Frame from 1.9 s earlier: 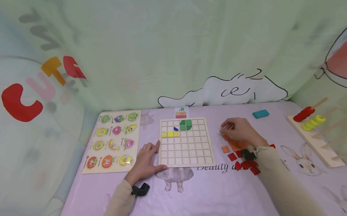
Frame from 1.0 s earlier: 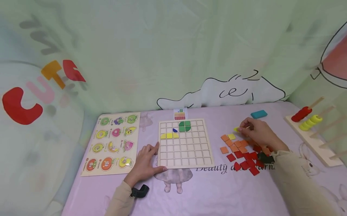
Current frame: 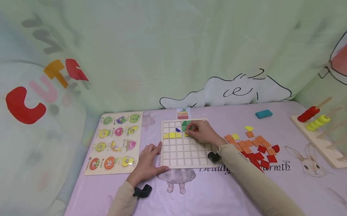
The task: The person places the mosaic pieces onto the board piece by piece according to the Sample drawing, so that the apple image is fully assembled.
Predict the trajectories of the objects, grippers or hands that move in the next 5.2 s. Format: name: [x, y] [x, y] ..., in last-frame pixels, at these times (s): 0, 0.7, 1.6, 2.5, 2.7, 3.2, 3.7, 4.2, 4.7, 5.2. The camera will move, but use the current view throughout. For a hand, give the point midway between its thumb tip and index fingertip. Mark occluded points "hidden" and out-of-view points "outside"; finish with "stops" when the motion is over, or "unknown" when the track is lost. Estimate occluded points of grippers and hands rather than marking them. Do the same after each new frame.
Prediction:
yellow mosaic tile: [236, 137] [236, 137] [236, 137] [227, 125] [213, 124] [193, 133] stops
right hand: [194, 132] [195, 135] [230, 130] [233, 124] [221, 125] [201, 135] [202, 134] [225, 124] [255, 127] [255, 127]

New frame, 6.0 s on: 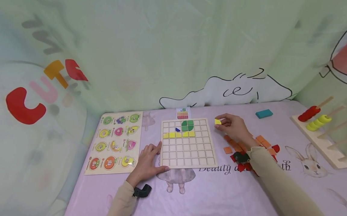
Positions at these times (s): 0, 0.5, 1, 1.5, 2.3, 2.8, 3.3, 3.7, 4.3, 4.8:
yellow mosaic tile: [218, 122] [199, 132] stops
orange mosaic tile: [248, 135] [248, 135] [248, 135] [247, 133] [244, 131] [227, 128] [208, 137] [199, 139] stops
right hand: [224, 123] [205, 133] [207, 134] [229, 129] [249, 131] [234, 127] [216, 138] [208, 141] [212, 140] [239, 138]

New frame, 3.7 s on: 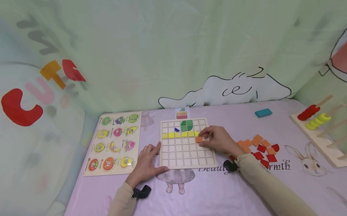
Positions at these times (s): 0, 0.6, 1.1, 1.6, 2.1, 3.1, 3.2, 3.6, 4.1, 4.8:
orange mosaic tile: [227, 138] [227, 138] [227, 138] [226, 138] [212, 140] [200, 146] stops
orange mosaic tile: [232, 143] [232, 143] [232, 143] hidden hidden hidden hidden hidden [231, 143] [205, 135]
right hand: [208, 141] [211, 139] [238, 138] [235, 138] [219, 139] [210, 147] [210, 146] [229, 138] [238, 144] [213, 135]

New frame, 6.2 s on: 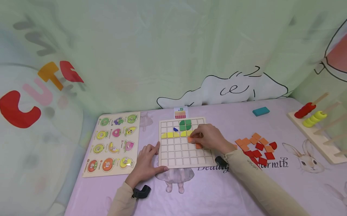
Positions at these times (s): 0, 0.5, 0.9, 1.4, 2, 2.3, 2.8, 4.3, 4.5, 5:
orange mosaic tile: [226, 148] [226, 148] [226, 148] [212, 137] [191, 146] stops
orange mosaic tile: [234, 148] [234, 148] [234, 148] [234, 148] [234, 148] [234, 148] hidden [194, 135] [187, 138] [184, 140]
right hand: [199, 139] [231, 139] [232, 147] [218, 136] [200, 147] [200, 146] [208, 142] [203, 135] [196, 138] [193, 140]

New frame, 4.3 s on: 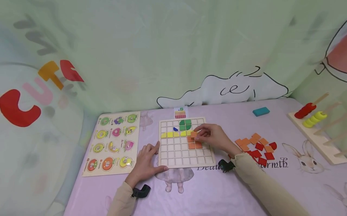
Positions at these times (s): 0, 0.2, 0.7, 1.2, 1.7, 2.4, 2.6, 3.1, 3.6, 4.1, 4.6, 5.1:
orange mosaic tile: [194, 134] [187, 138] [184, 140] stops
orange mosaic tile: [239, 142] [239, 142] [239, 142] [239, 142] [239, 142] [218, 135] [202, 135] [185, 145] stops
right hand: [203, 135] [196, 138] [193, 140] [205, 136] [244, 142] [222, 134] [210, 135] [194, 146] [194, 146] [199, 144] [250, 147] [249, 148]

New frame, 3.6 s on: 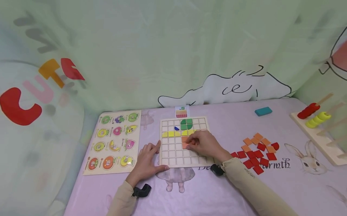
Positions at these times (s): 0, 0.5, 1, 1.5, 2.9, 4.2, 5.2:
orange mosaic tile: [246, 148] [246, 148] [246, 148] [244, 147] [178, 140] stops
right hand: [195, 145] [201, 144] [252, 148] [251, 148] [186, 140] [211, 129] [252, 139]

